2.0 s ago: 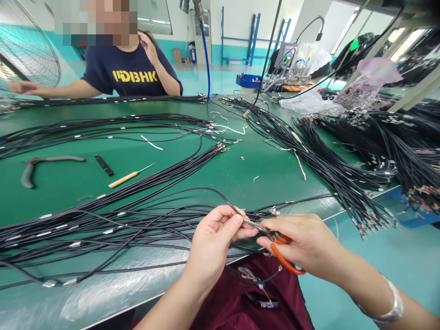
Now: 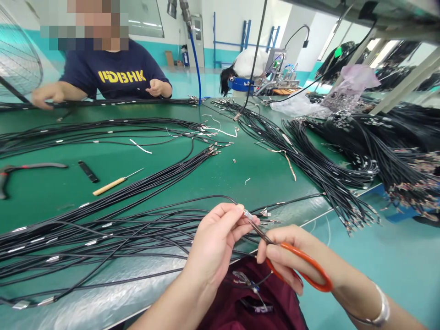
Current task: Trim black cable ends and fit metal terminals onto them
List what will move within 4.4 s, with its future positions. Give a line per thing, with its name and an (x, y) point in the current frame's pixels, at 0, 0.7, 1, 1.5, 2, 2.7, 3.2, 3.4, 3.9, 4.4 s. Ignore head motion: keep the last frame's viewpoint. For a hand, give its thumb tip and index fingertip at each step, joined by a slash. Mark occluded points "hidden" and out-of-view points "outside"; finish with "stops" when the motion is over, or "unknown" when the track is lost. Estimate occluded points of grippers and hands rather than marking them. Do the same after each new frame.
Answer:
orange-handled scissors: (285, 255) (288, 253) (285, 251) (263, 171) (267, 169) stops
black cable with metal terminal: (227, 197) (232, 201) (232, 201) (195, 169) (191, 161) (198, 173) (196, 175) (194, 174) (202, 171) (203, 170)
left hand: (245, 207)/(241, 214) (248, 208)/(245, 219) (245, 208)/(243, 216) (215, 174)/(212, 175) (198, 167)/(200, 168) (211, 172)/(212, 170) (207, 175)/(209, 170) (205, 174)/(202, 167) (200, 184)/(211, 167) (204, 178)/(208, 168)
right hand: (263, 251)/(261, 268) (260, 246)/(261, 260) (259, 252)/(265, 265) (263, 169)/(258, 169) (209, 159)/(211, 166) (212, 161)/(220, 170) (210, 163)/(217, 171) (211, 163)/(214, 168) (212, 169)/(214, 168) (211, 166)/(210, 165)

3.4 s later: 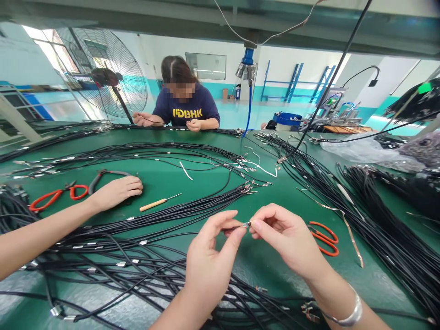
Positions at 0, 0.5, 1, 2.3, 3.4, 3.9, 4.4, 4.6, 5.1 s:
orange-handled scissors: (320, 237) (320, 237) (320, 237) (320, 237) (302, 243) outside outside outside outside
black cable with metal terminal: (230, 228) (241, 231) (242, 229) (229, 233) (207, 287) (210, 281) (204, 300) stops
left hand: (242, 232)/(241, 222) (235, 243)/(253, 235) (240, 237)/(249, 231) (238, 260)/(243, 257) outside outside/(229, 324) outside outside outside
right hand: (252, 223)/(254, 228) (252, 233)/(255, 231) (251, 227)/(251, 224) (259, 230)/(261, 240) (310, 252)/(303, 225) outside outside outside outside

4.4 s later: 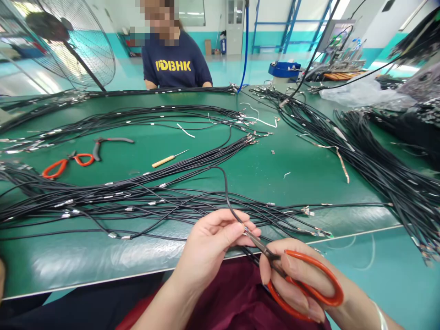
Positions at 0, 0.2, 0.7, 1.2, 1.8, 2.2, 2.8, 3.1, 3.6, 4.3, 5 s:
orange-handled scissors: (289, 273) (292, 274) (291, 273) (294, 274) (294, 274) (293, 276) (292, 273) (290, 273) (294, 276) (313, 160) (317, 158)
black cable with metal terminal: (228, 199) (230, 198) (230, 198) (232, 198) (232, 198) (231, 198) (231, 197) (230, 197) (232, 197) (243, 169) (308, 195)
left hand: (244, 225)/(247, 219) (247, 225)/(250, 219) (247, 225)/(251, 219) (251, 226)/(253, 222) (252, 229)/(253, 225) (252, 229)/(254, 226) (253, 227)/(253, 222) (253, 227)/(253, 222) (256, 227)/(256, 223) (265, 181)/(259, 181) (299, 202)/(323, 192)
right hand: (281, 258)/(265, 279) (284, 259)/(269, 277) (283, 257)/(266, 274) (284, 259)/(269, 276) (283, 259)/(272, 280) (288, 255)/(270, 281) (284, 257)/(266, 276) (282, 257)/(265, 274) (283, 258)/(266, 283) (304, 165)/(300, 164) (319, 184)/(318, 202)

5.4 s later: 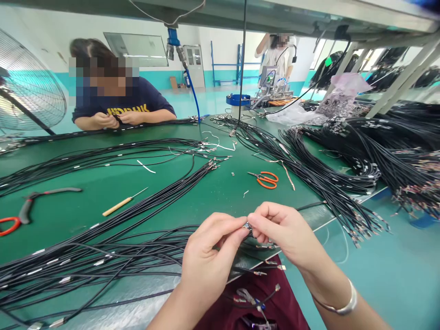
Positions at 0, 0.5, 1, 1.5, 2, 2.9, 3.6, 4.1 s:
black cable with metal terminal: (243, 226) (241, 224) (238, 222) (237, 221) (241, 223) hidden (221, 183) (222, 179)
left hand: (245, 232)/(251, 226) (240, 232)/(243, 223) (239, 231)/(240, 228) (236, 231)/(238, 223) (239, 231)/(244, 224) (197, 221)/(203, 219) (216, 185)/(218, 186) (219, 184)/(222, 181)
right hand: (247, 217)/(257, 231) (246, 214)/(249, 225) (243, 212)/(247, 223) (242, 211)/(246, 223) (245, 215)/(248, 225) (235, 187)/(235, 192) (232, 175)/(228, 176) (232, 170)/(235, 178)

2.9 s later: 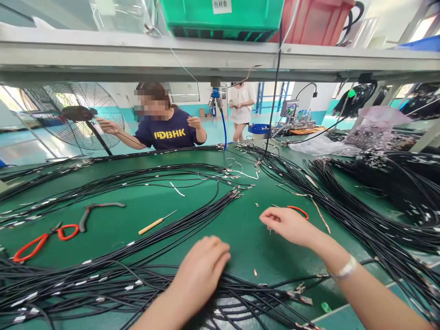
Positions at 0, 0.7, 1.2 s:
left hand: (226, 253)/(230, 251) (243, 213)/(244, 215) (250, 216)/(254, 213)
right hand: (265, 220)/(264, 225) (258, 205)/(254, 205) (264, 204)/(266, 212)

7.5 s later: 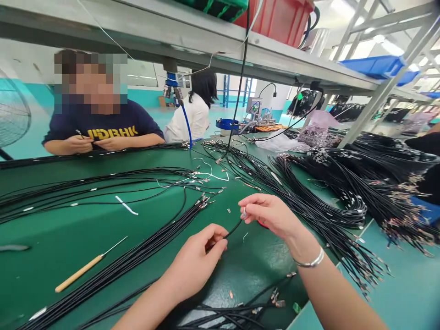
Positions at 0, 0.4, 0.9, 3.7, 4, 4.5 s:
black cable with metal terminal: (232, 230) (261, 260) (266, 297) hidden hidden hidden
bunch of black cables: (131, 257) (131, 257) (131, 257) (110, 281) (114, 292) (122, 287)
left hand: (226, 242)/(229, 243) (267, 260)/(272, 261) (271, 302)/(280, 302) (181, 230)/(178, 226) (178, 231)/(179, 232) (180, 232)/(181, 228)
right hand: (244, 208)/(239, 206) (283, 251)/(280, 250) (286, 287)/(284, 272) unknown

